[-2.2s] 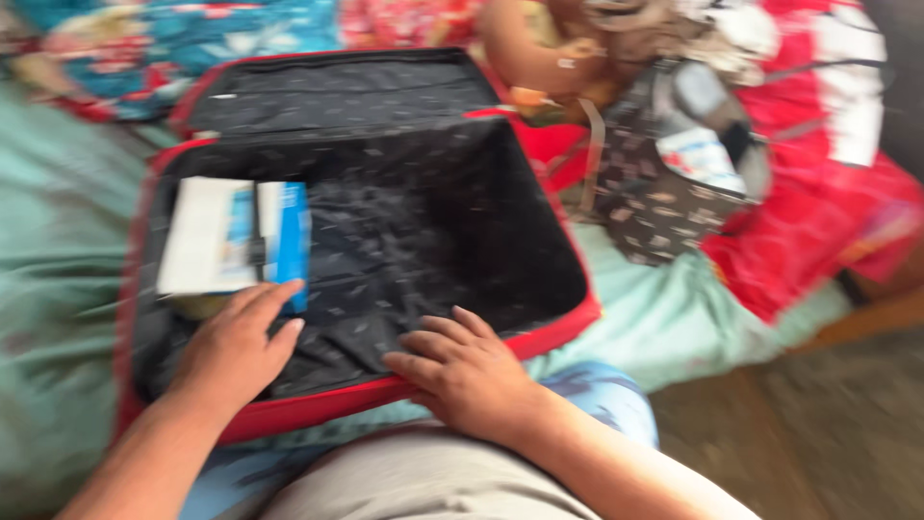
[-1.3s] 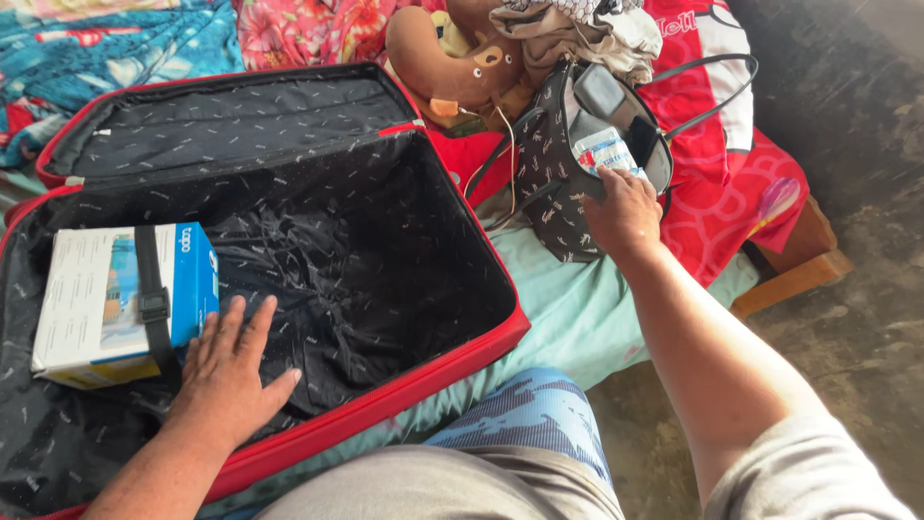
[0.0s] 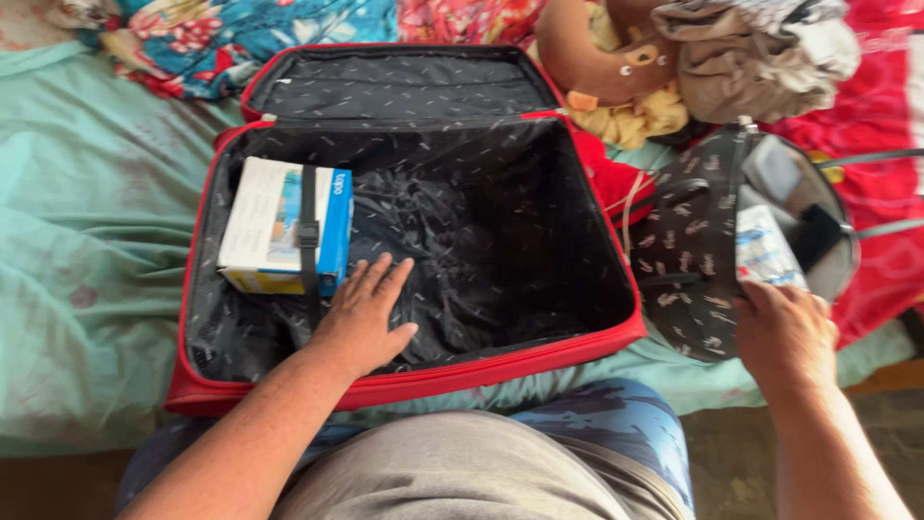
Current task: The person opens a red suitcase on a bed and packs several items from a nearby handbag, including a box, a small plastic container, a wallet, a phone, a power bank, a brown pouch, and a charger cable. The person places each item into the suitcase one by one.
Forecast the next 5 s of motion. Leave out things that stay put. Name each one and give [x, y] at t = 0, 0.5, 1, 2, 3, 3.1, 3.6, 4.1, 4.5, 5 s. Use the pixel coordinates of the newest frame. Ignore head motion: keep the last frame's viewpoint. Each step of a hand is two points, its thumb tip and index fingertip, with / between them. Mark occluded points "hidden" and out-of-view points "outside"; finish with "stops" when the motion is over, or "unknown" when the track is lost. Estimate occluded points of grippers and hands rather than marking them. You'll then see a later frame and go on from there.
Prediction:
black patterned handbag: [741, 238] [733, 223] [718, 238] [706, 248] stops
white Gripper packets: [765, 250] [765, 250] [765, 250] [765, 250] [765, 250] [765, 250] [765, 250] [765, 250] [741, 244] [736, 246]
left hand: [411, 328]/[406, 258] [410, 313]/[403, 242] [406, 312]/[397, 245] [329, 302]/[354, 260] [400, 312]/[399, 251] [394, 320]/[391, 268] [390, 314]/[383, 265] [394, 313]/[386, 264] [400, 311]/[403, 248] [407, 303]/[406, 247]
right hand: [738, 302]/[745, 286] [683, 284]/[713, 241] [706, 287]/[709, 270] [522, 334]/[528, 302] [508, 335]/[517, 301] [508, 338]/[519, 305] [509, 337]/[521, 304] [520, 335]/[523, 307] [740, 246]/[779, 217] [720, 287]/[738, 263]

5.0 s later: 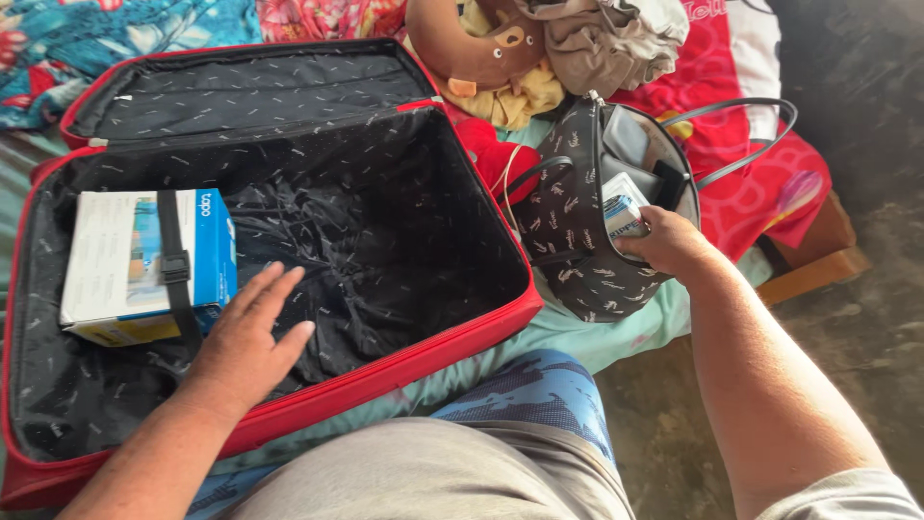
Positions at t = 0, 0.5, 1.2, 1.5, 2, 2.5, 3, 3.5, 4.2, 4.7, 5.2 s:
white Gripper packets: [624, 208] [685, 167] [208, 321] [181, 335] [186, 348] [178, 378] [172, 381] [168, 380] [176, 387] [167, 402] [163, 394]
left hand: [309, 328]/[297, 269] [313, 319]/[297, 261] [182, 294]/[192, 271] [145, 316]/[153, 302] [92, 330]/[56, 281] [62, 353]/[57, 298] [74, 364]/[80, 305] [81, 366]/[97, 314] [90, 361]/[92, 312] [96, 360]/[97, 311] [88, 366]/[96, 312]
right hand: [618, 248]/[630, 223] [695, 158]/[694, 152] [222, 294]/[221, 286] [196, 304]/[198, 293] [188, 329]/[184, 334] [183, 363]/[181, 371] [173, 362]/[177, 364] [165, 385]/[179, 378] [206, 407]/[203, 385] [177, 399]/[175, 370] [174, 418]/[168, 369]

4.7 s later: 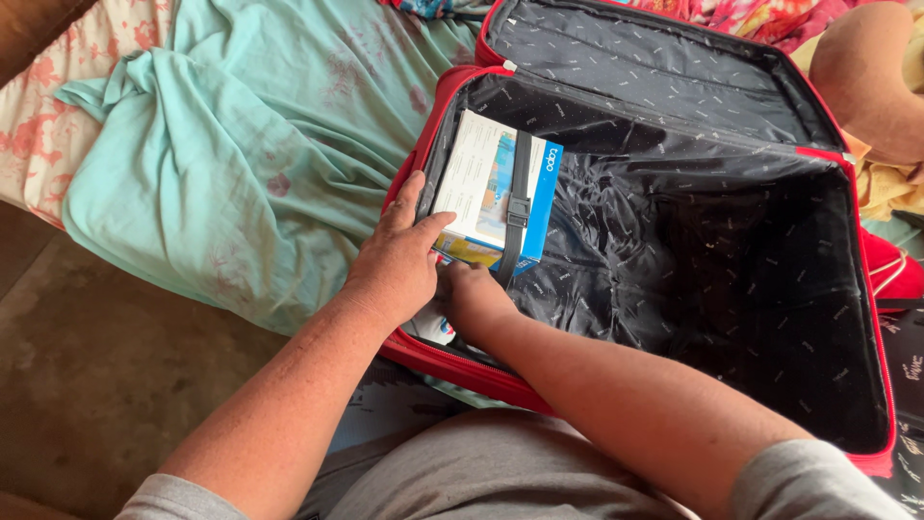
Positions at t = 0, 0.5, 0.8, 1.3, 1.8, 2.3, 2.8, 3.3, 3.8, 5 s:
white Gripper packets: [433, 308] [436, 301] [436, 297] [450, 299] stops
left hand: [432, 255]/[450, 215] [426, 257]/[449, 215] [426, 254]/[449, 216] [438, 253]/[457, 209] [530, 425]/[514, 391] [621, 393]/[653, 308] [675, 375]/[731, 279] [656, 362]/[704, 263] [648, 361]/[687, 263] [832, 423]/outside
right hand: [439, 309]/[446, 283] [436, 326]/[443, 279] [437, 323]/[432, 273] [542, 357]/[528, 312] [654, 462]/[635, 412] [641, 464]/[648, 395] [737, 407]/[794, 345] [784, 419]/[843, 358] outside outside

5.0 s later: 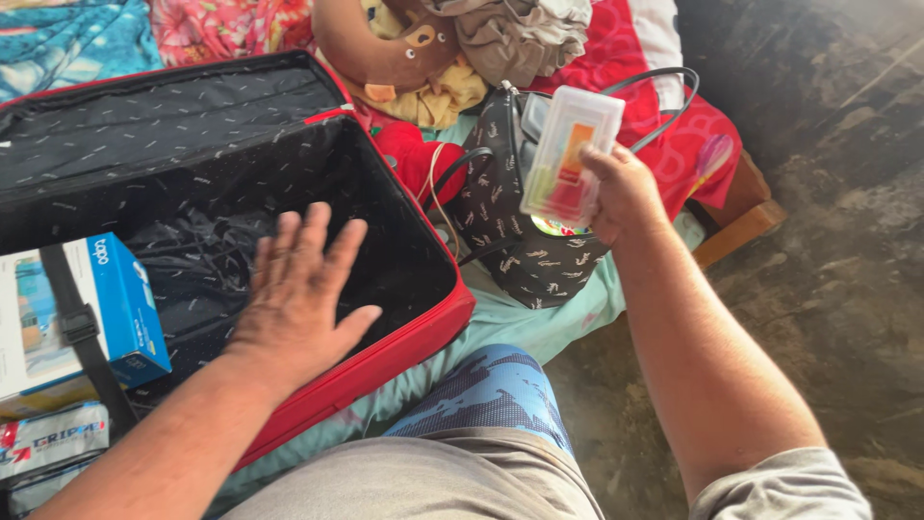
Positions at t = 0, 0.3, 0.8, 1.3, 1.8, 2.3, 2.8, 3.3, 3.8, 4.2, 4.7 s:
black patterned handbag: [534, 205] [534, 205] [534, 205] [538, 199] [525, 223] stops
clear plastic container: [572, 156] [560, 178] [430, 245] [294, 298] [311, 296] [423, 266] [247, 315] [178, 341] [194, 365] [188, 384] [150, 403]
left hand: [372, 317]/[355, 223] [449, 310]/[449, 211] [435, 258]/[429, 219] [304, 300]/[304, 275] [320, 311]/[314, 279] [416, 289]/[415, 239] [251, 325]/[270, 306] [79, 354]/[83, 317] [105, 396]/[101, 384] [112, 400]/[120, 399] [109, 405]/[121, 396]
right hand: [589, 148]/[579, 139] [582, 179]/[571, 155] [471, 237]/[454, 211] [483, 226]/[488, 210] [467, 273]/[477, 233] [484, 310]/[487, 256] [332, 338]/[325, 297] [261, 314]/[251, 290] [255, 327]/[239, 309] [242, 349]/[226, 334] [217, 365]/[217, 330]

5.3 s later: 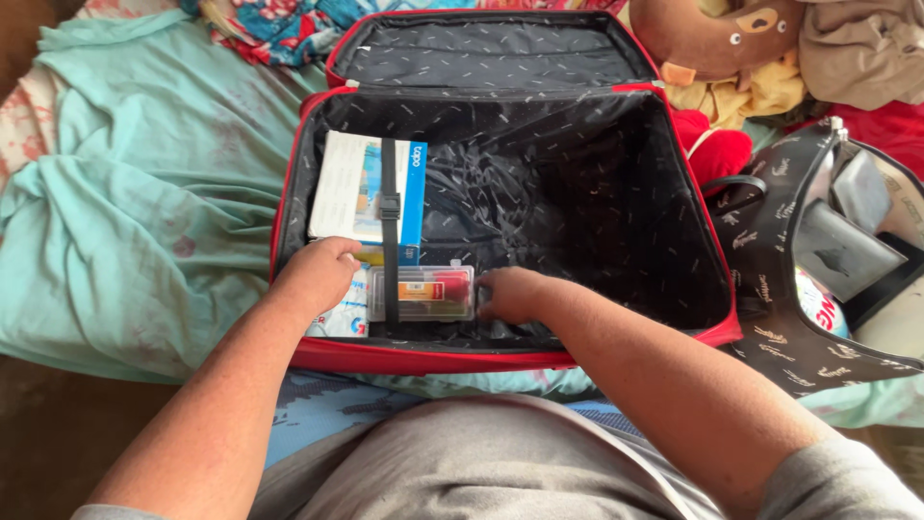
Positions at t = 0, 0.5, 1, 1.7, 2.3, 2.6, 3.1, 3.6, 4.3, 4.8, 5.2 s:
black and brown wallet: [845, 253] [845, 253] [845, 253] [845, 253] [845, 253] [845, 253] [856, 244] [852, 256] [921, 277] outside outside
left hand: [353, 259]/[355, 245] [369, 261]/[372, 248] [556, 315]/[585, 241] [553, 321]/[563, 237] [556, 321]/[566, 231] [570, 314]/[597, 227] [669, 353]/[698, 260] [667, 354]/[692, 259] [759, 378]/[834, 293] [790, 375]/[823, 315] [790, 374]/[826, 318]
right hand: [479, 313]/[476, 286] [490, 309]/[494, 284] [607, 327]/[613, 286] [620, 325]/[624, 304] [673, 315]/[682, 282] [873, 244]/[894, 218] [838, 278]/[903, 230] [859, 276]/[887, 254] outside outside outside

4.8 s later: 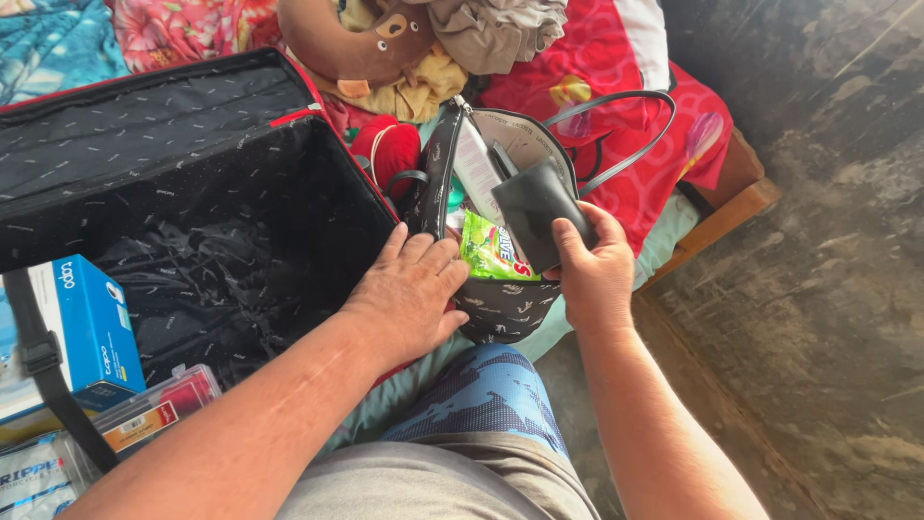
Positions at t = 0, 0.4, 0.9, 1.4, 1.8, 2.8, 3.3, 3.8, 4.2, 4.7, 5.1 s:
black and brown wallet: [543, 214] [525, 223] [401, 262] [161, 418] [37, 492] outside outside outside outside outside outside
left hand: [462, 324]/[463, 266] [461, 325]/[464, 268] [415, 248]/[398, 205] [239, 336]/[256, 290] [143, 386]/[191, 323] [124, 422]/[244, 390] [106, 383]/[219, 364] [32, 382]/[161, 359] [51, 400]/[72, 380] outside outside
right hand: [560, 223]/[573, 207] [547, 233]/[557, 211] [488, 255]/[490, 222] [346, 330]/[311, 325] [281, 395]/[275, 345] [243, 389]/[287, 291] [250, 351]/[270, 280] [153, 454]/[123, 388] [141, 392]/[146, 362] [132, 383]/[139, 355] [57, 428]/[77, 404]

